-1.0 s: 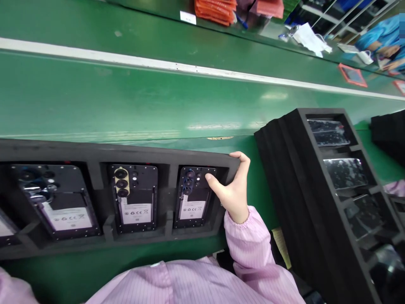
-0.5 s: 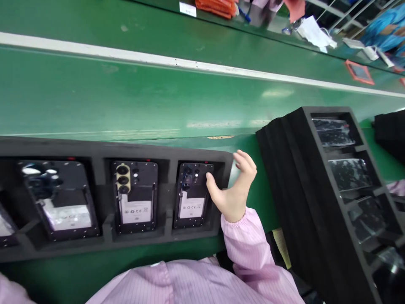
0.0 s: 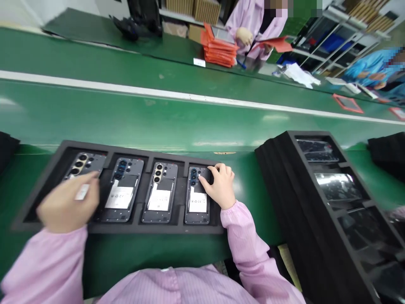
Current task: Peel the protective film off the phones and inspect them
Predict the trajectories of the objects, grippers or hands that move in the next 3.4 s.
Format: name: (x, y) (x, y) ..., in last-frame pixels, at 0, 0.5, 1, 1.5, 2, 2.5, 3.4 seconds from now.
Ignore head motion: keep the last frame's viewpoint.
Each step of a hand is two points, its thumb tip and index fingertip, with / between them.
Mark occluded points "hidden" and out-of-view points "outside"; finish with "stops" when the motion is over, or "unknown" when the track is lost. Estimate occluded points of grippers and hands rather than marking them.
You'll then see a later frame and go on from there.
dark smartphone with white label: (199, 195) (201, 199) (183, 220) (166, 200) (162, 206) (159, 220) (151, 228)
left hand: (114, 182)/(118, 171) (172, 183)/(176, 165) (194, 166)/(193, 154) (178, 166)/(172, 152) (177, 165)/(167, 163) (180, 174)/(168, 170) (187, 169)/(173, 170)
right hand: (201, 176)/(208, 170) (209, 171)/(220, 165) (213, 185)/(220, 150) (194, 187)/(199, 151) (190, 185)/(195, 151) (183, 201)/(194, 162) (172, 207)/(189, 165)

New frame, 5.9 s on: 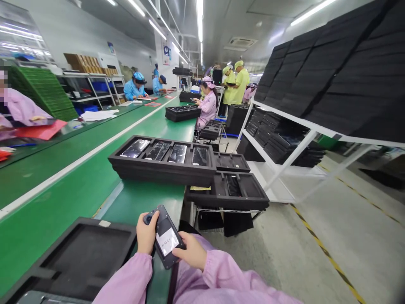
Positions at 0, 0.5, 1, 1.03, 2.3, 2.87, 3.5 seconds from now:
dark smartphone with white label: (165, 236) (158, 244) stops
right hand: (172, 254)/(171, 243) (183, 236)/(183, 232) (207, 178)/(209, 178) (207, 179)/(209, 178) (212, 188)/(213, 188) unknown

